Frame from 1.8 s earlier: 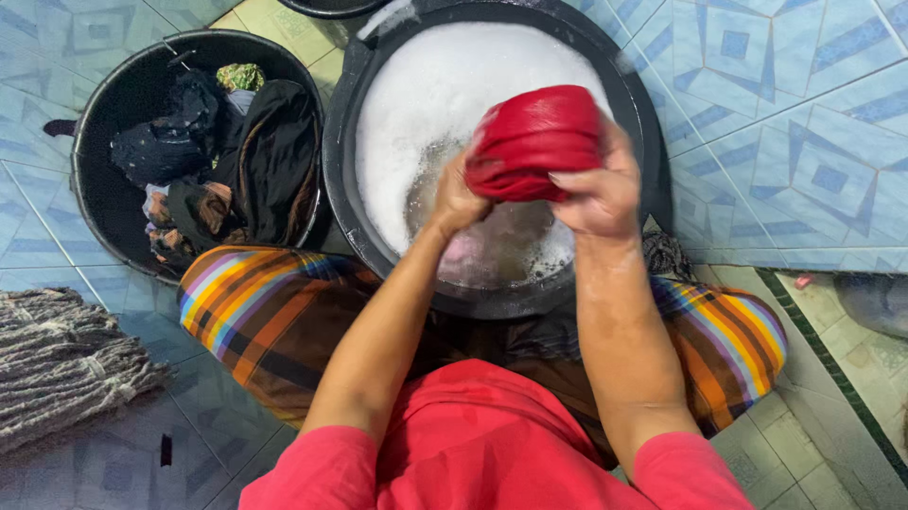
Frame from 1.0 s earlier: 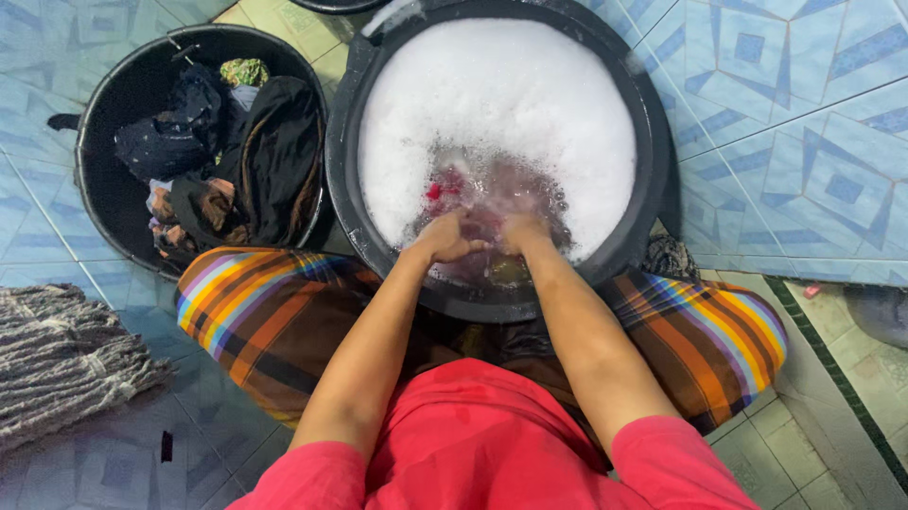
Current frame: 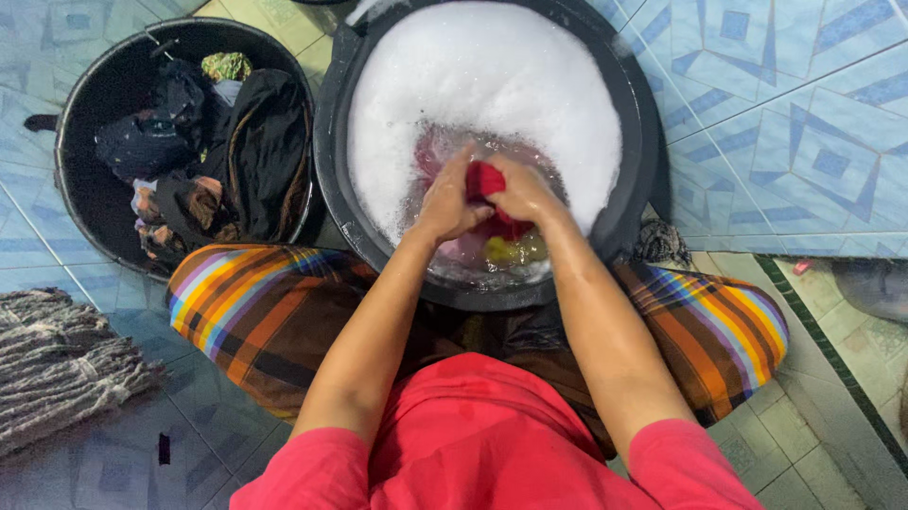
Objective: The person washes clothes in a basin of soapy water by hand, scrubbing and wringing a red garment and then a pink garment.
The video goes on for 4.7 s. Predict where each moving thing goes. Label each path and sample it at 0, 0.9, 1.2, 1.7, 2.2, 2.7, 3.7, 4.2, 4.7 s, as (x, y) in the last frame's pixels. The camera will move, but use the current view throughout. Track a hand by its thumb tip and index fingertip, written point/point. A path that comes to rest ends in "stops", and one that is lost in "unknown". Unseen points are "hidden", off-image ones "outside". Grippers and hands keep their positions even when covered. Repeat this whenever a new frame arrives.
red garment: (487, 188) (512, 136) (483, 136) (479, 187) (487, 191) (480, 184) (492, 204) (476, 209) (479, 197)
left hand: (490, 214)/(467, 140) (515, 130)/(510, 109) (442, 128)/(432, 94) (465, 250)/(453, 214) (469, 126)/(507, 152) (483, 144)/(488, 150) (481, 152)/(480, 173) (454, 138)/(483, 146) (470, 170)/(487, 181)
right hand: (492, 198)/(487, 170) (488, 225)/(480, 211) (520, 173)/(509, 159) (514, 213)/(515, 195) (471, 203)/(478, 198) (522, 164)/(500, 166) (543, 114)/(515, 128) (490, 150)/(487, 142) (484, 122)/(487, 136)

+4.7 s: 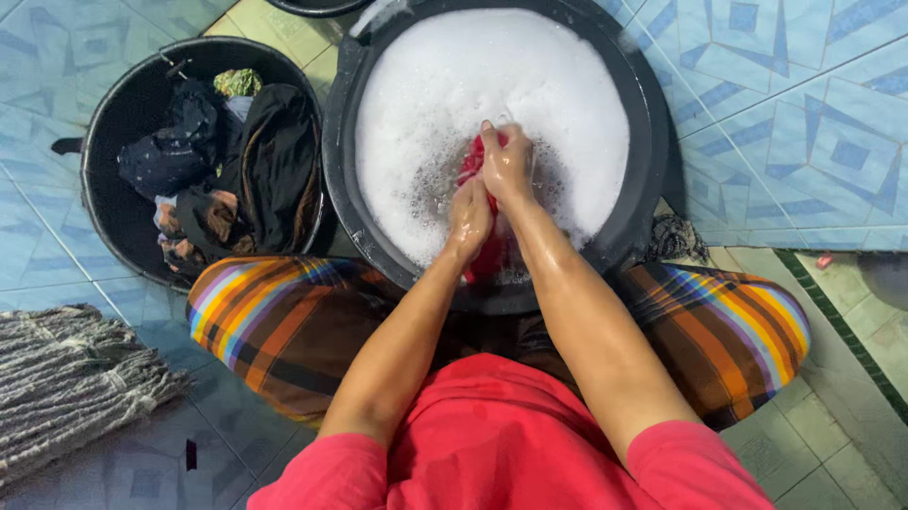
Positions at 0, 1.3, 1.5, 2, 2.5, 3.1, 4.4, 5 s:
red garment: (485, 198) (444, 181) (478, 153) (485, 229) (506, 174) (490, 182) (492, 189) (510, 168)
left hand: (475, 172)/(493, 181) (423, 119)/(406, 115) (413, 138)/(402, 140) (477, 261)/(465, 222) (511, 186)/(506, 181) (497, 215)/(470, 162) (486, 215)/(477, 174) (510, 204)/(505, 162)
right hand: (486, 123)/(490, 137) (483, 242)/(479, 208) (533, 149)/(530, 125) (509, 235)/(512, 218) (522, 193)/(521, 149) (501, 198)/(504, 175) (504, 202)/(497, 175) (520, 167)/(515, 152)

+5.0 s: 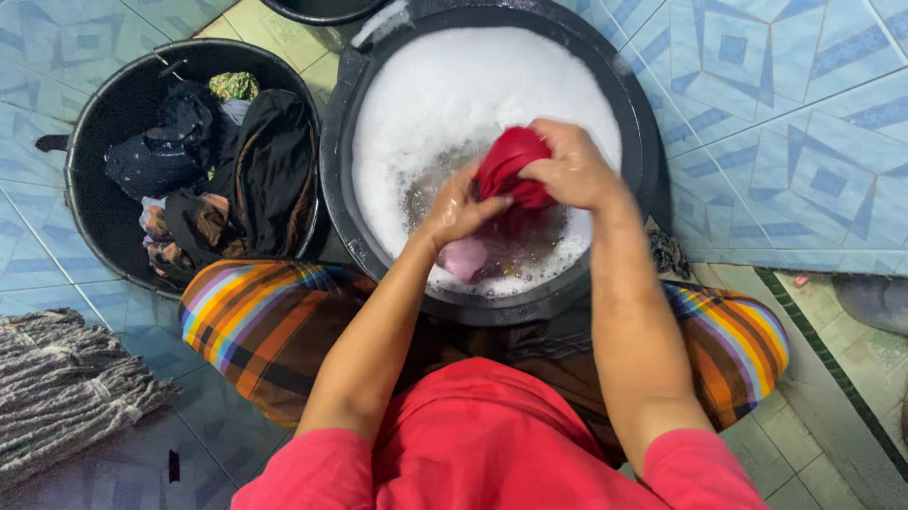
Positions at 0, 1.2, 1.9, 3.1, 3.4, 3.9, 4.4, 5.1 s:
red garment: (512, 170) (514, 169) (509, 158) (483, 182) (477, 202) (487, 194) (470, 165) (524, 188)
left hand: (510, 206)/(506, 164) (521, 231)/(496, 158) (470, 119)/(492, 112) (486, 136)/(468, 125) (471, 162)/(494, 119) (500, 163)/(491, 145) (492, 168)/(461, 153) (466, 227)/(466, 195)
right hand: (523, 169)/(519, 154) (511, 159)/(505, 118) (579, 165)/(526, 139) (463, 219)/(469, 190) (556, 170)/(482, 181) (463, 224)/(471, 209) (477, 200)/(478, 172) (498, 222)/(485, 171)

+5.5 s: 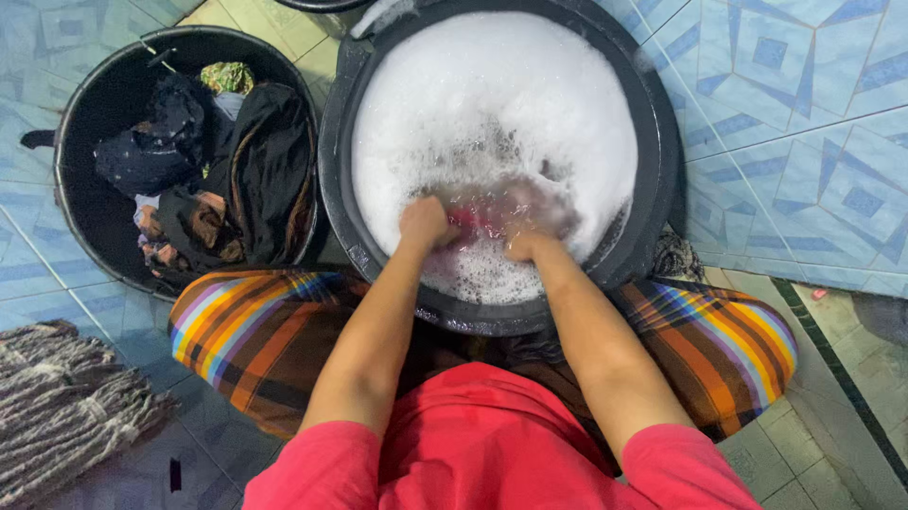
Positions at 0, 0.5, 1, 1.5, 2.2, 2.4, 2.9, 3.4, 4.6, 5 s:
red garment: (471, 218) (495, 207) (495, 217) (498, 216) (499, 191) (480, 203) (504, 190) (506, 173) (555, 191) (502, 202)
left hand: (450, 227)/(440, 219) (491, 233)/(498, 161) (479, 223)/(480, 200) (498, 231)/(501, 208) (500, 200)/(501, 129) (474, 232)/(465, 189) (502, 208)/(504, 169) (514, 198)/(499, 135) (548, 154)/(544, 114) (477, 183)/(480, 171)
right hand: (504, 248)/(504, 236) (466, 235)/(469, 155) (517, 228)/(515, 209) (512, 228)/(511, 222) (508, 211)/(494, 160) (493, 219)/(497, 202) (506, 213)/(489, 177) (524, 192)/(518, 156) (659, 133)/(546, 120) (527, 262)/(525, 201)

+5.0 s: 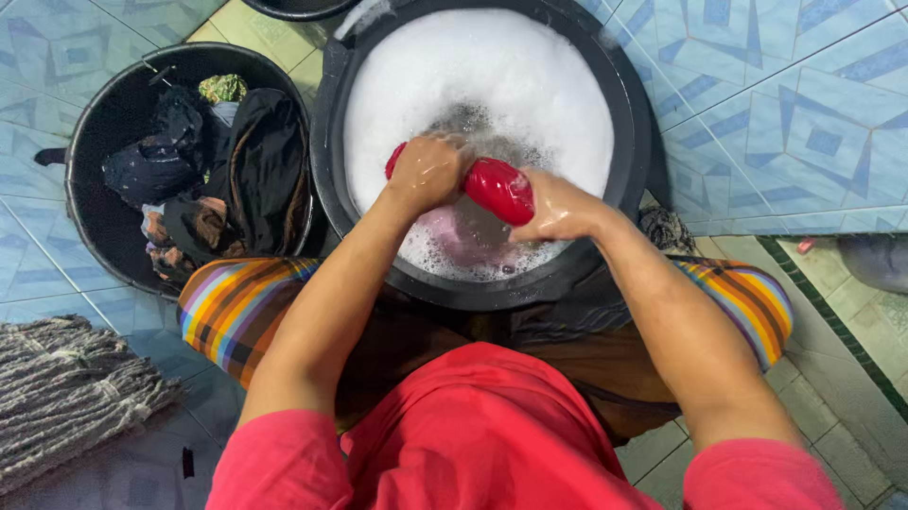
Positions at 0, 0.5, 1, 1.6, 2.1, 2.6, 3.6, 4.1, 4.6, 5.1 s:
red garment: (490, 186) (501, 179) (464, 161) (446, 137) (426, 155) (496, 216) (486, 175) (486, 217) (484, 183) (484, 182)
left hand: (466, 170)/(467, 158) (510, 204)/(521, 192) (483, 116)/(476, 135) (477, 131)/(465, 152) (454, 187)/(444, 170) (513, 248)/(485, 206) (467, 202)/(473, 145) (480, 230)/(478, 218) (488, 187)/(485, 135) (484, 203)/(476, 172)
right hand: (516, 240)/(512, 185) (516, 147)/(552, 109) (493, 210)/(466, 194) (465, 212)/(468, 171) (452, 205)/(440, 175) (488, 206)/(511, 191) (491, 201)/(510, 154) (489, 223)/(490, 212) (487, 217)/(482, 165) (496, 181)/(483, 158)

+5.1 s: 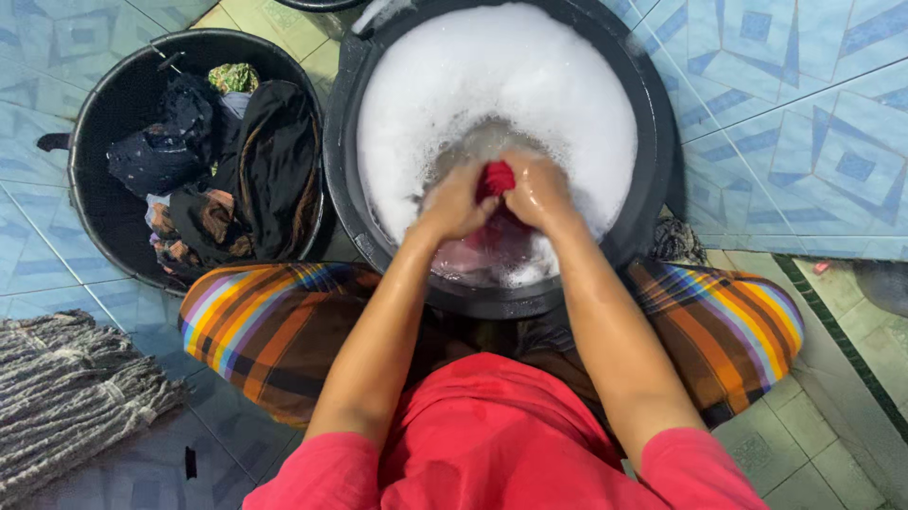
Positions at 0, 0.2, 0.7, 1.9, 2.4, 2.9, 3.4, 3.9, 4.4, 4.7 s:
red garment: (495, 183) (493, 212) (514, 162) (507, 187) (503, 155) (480, 215) (531, 168) (528, 203) (506, 216) (525, 137)
left hand: (493, 204)/(487, 171) (488, 251)/(482, 194) (528, 223)/(485, 145) (520, 232)/(489, 149) (513, 205)/(488, 165) (498, 251)/(475, 200) (532, 143)/(531, 103) (497, 168)/(514, 135) (521, 235)/(527, 215) (544, 168)/(545, 170)
right hand: (508, 183)/(496, 157) (510, 224)/(503, 206) (511, 163)/(512, 139) (520, 199)/(504, 165) (524, 159)/(530, 112) (500, 200)/(500, 170) (582, 220)/(575, 118) (526, 253)/(510, 205) (521, 165)/(542, 154) (551, 134)/(530, 154)

